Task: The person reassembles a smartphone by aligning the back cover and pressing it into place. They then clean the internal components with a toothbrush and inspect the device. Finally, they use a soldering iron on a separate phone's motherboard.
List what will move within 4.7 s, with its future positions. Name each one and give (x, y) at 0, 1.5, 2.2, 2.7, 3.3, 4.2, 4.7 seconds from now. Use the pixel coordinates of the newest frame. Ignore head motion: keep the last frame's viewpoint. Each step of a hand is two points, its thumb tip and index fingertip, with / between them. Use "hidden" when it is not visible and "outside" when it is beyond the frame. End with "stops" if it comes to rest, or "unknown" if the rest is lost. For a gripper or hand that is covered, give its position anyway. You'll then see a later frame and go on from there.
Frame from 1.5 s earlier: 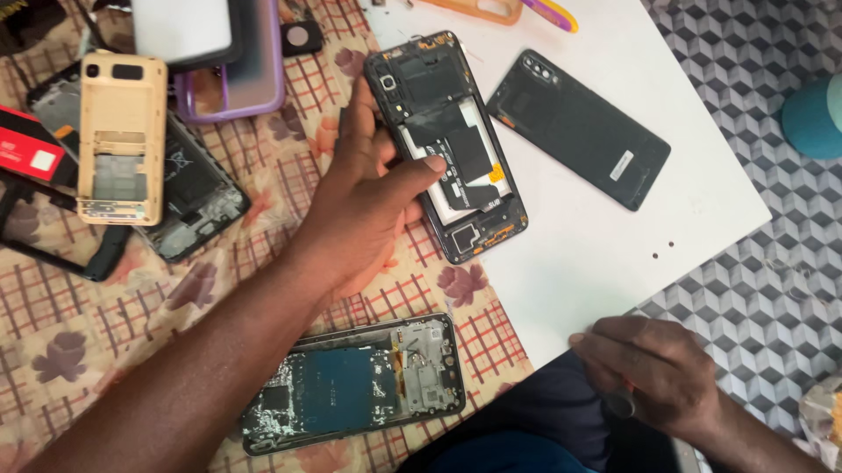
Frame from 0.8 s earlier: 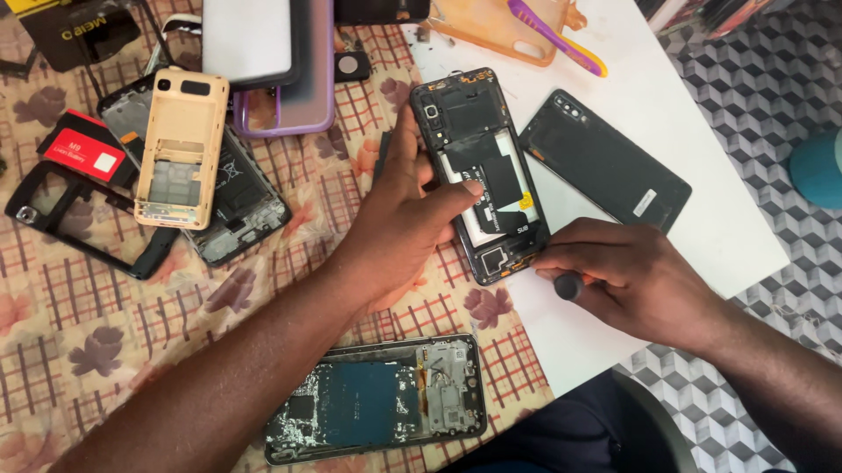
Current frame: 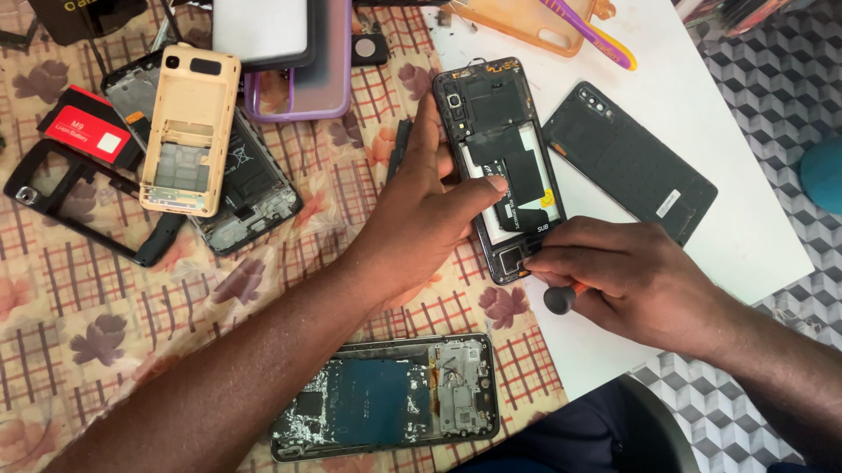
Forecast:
orange and black screwdriver: (568, 294) (548, 262) (557, 271) (558, 259) (555, 254) (719, 240) (668, 269)
left hand: (497, 186)/(428, 89) (493, 187)/(433, 83) (492, 183)/(432, 82) (490, 186)/(438, 81) (494, 185)/(436, 81) (491, 190)/(448, 86) (492, 189)/(443, 88)
right hand: (561, 290)/(538, 268) (539, 286)/(543, 260) (551, 283)/(540, 260) (544, 276)/(550, 255) (537, 278)/(543, 252) (655, 260)/(691, 234) (627, 286)/(759, 243)

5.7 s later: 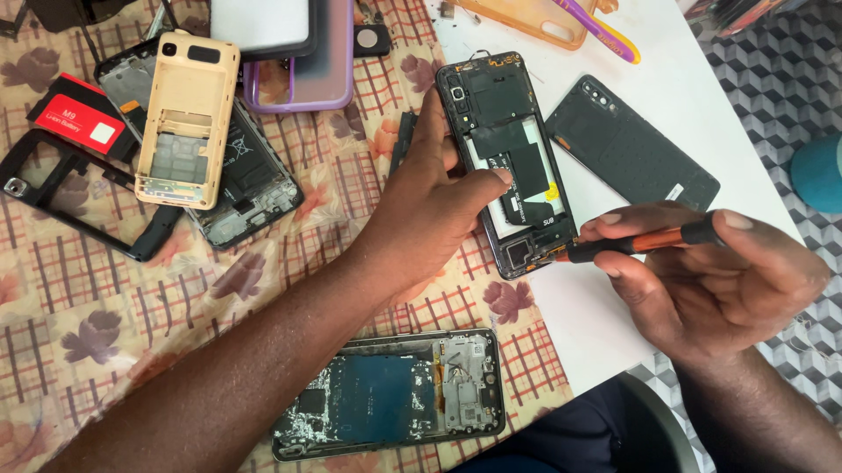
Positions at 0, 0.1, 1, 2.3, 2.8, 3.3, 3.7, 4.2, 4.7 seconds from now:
orange and black screwdriver: (650, 240) (650, 240) (619, 299) (646, 284) (623, 282) (628, 278) (633, 287) (630, 287) (616, 292)
right hand: (615, 263)/(714, 214) (616, 265)/(725, 218) (598, 305)/(659, 284) (588, 294)/(730, 266) (590, 302)/(689, 264) (588, 308)/(696, 266) (580, 309)/(707, 291) (579, 306)/(681, 291) (580, 300)/(674, 299)

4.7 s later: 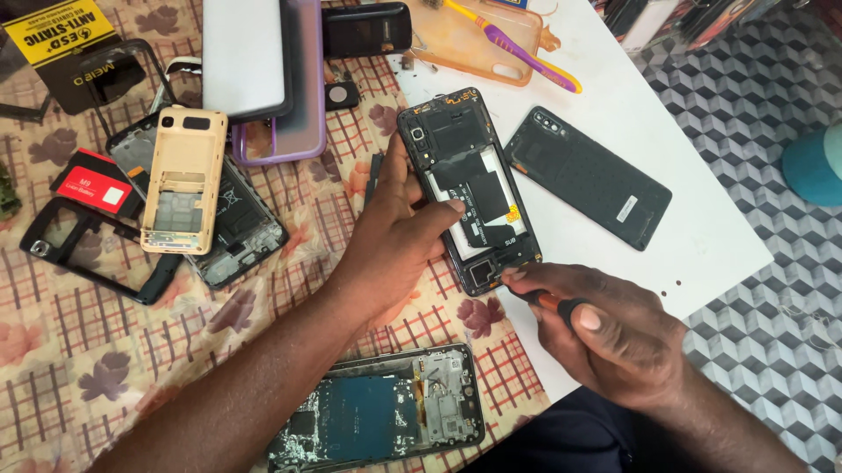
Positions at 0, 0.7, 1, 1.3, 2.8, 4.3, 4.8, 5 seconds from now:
black smartphone body with exposed internals: (470, 192) (467, 191) (465, 191) (469, 192) (457, 203) (439, 236) (440, 222) (447, 212)
dark iridescent phone back cover: (588, 177) (588, 177) (588, 177) (588, 177) (582, 172) (471, 200) (453, 207) (450, 208)
orange and black screwdriver: (546, 301) (557, 293) (562, 292) (566, 302) (621, 136) stops
left hand: (455, 205)/(399, 123) (452, 208)/(406, 125) (452, 206)/(399, 123) (453, 210)/(396, 124) (444, 203)/(418, 132) (420, 178)/(411, 165) (390, 152)/(404, 157) (394, 154)/(408, 152)
right hand: (536, 312)/(581, 302) (530, 307)/(597, 282) (538, 304)/(608, 279) (534, 311)/(611, 289) (585, 220)/(604, 151) (501, 292)/(502, 195) (480, 300)/(489, 213) (469, 329)/(485, 225)

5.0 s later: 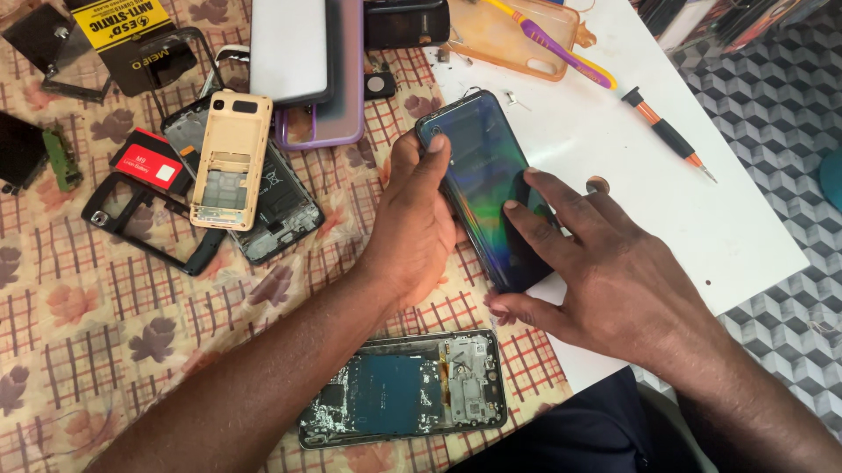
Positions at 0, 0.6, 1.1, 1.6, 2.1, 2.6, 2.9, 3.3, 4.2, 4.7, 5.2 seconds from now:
black smartphone body with exposed internals: (484, 197) (485, 197) (485, 189) (501, 187) (509, 199) (505, 189) (509, 192) (514, 211) (500, 208) (456, 214) (462, 216)
dark iridescent phone back cover: (491, 191) (490, 194) (489, 185) (504, 185) (513, 197) (508, 186) (516, 188) (522, 206) (569, 268) stops
yellow and purple toothbrush: (537, 34) (537, 34) (537, 34) (537, 34) (537, 34) (537, 34) (537, 34) (537, 34) (537, 34) (532, 28) (594, 106)
left hand: (437, 138)/(448, 138) (466, 173)/(450, 139) (466, 172)/(449, 127) (478, 173)/(466, 118) (484, 178)/(486, 131) (487, 171)/(466, 118) (493, 173)/(457, 93) (520, 233)/(466, 91) (486, 219)/(442, 81) (448, 199)/(473, 158) (459, 197)/(482, 158)
right hand: (499, 312)/(520, 212) (490, 321)/(512, 228) (494, 316)/(510, 224) (558, 177)/(534, 168) (559, 153)/(538, 168) (540, 172)/(537, 134) (523, 207)/(538, 123) (518, 267)/(531, 137) (604, 128)/(617, 108) (556, 49)/(562, 38) (598, 133)/(592, 105)

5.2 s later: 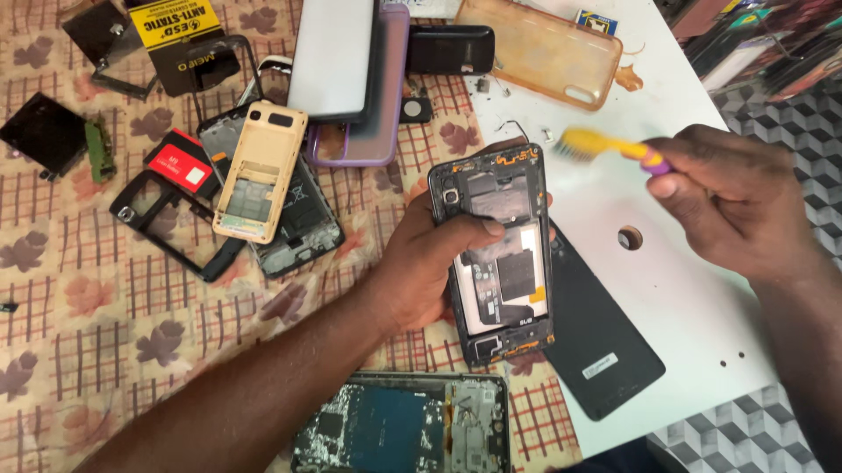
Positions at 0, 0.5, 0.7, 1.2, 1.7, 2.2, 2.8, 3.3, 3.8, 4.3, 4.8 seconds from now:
black smartphone body with exposed internals: (493, 254) (496, 261) (496, 262) (502, 263) (502, 263) (497, 263) (497, 260) (496, 262) (492, 255) (490, 245) (476, 239)
yellow and purple toothbrush: (647, 156) (641, 165) (646, 155) (584, 172) (585, 169) (642, 144) (645, 144) (644, 138) (644, 189) (641, 173) (641, 217)
left hand: (493, 236)/(520, 195) (502, 238)/(526, 210) (499, 236)/(525, 205) (504, 232)/(519, 211) (501, 234)/(519, 208) (501, 230)/(519, 204) (502, 228)/(519, 200) (500, 230)/(529, 204) (489, 222)/(520, 190) (483, 213)/(516, 183) (459, 199)/(498, 161)
right hand: (647, 182)/(643, 152) (632, 185)/(626, 147) (630, 178)/(627, 145) (599, 195)/(598, 149) (614, 176)/(607, 136) (652, 153)/(649, 119) (653, 150)/(656, 112) (656, 157)/(657, 122) (648, 206)/(636, 168) (645, 199)/(639, 166) (650, 230)/(640, 189)

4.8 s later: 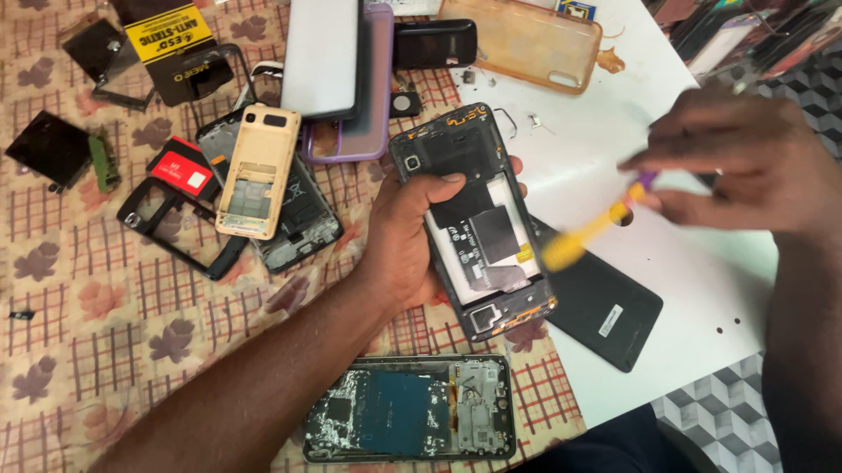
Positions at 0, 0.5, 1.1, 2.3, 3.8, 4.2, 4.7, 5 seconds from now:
yellow and purple toothbrush: (634, 194) (591, 253) (631, 228) (556, 180) (637, 243) (607, 245) (611, 198) (609, 211)
left hand: (454, 182)/(493, 147) (444, 168)/(486, 145) (439, 166)/(477, 143) (387, 149)/(475, 101) (356, 140)/(483, 144) (357, 142)/(481, 143) (362, 138)/(486, 138) (373, 138)/(491, 140)
right hand: (647, 209)/(635, 169) (628, 264)/(608, 225) (640, 253)/(624, 211) (576, 205)/(569, 161) (662, 253)/(632, 227) (635, 261)/(608, 240) (639, 208)/(619, 184) (636, 223)/(617, 200)

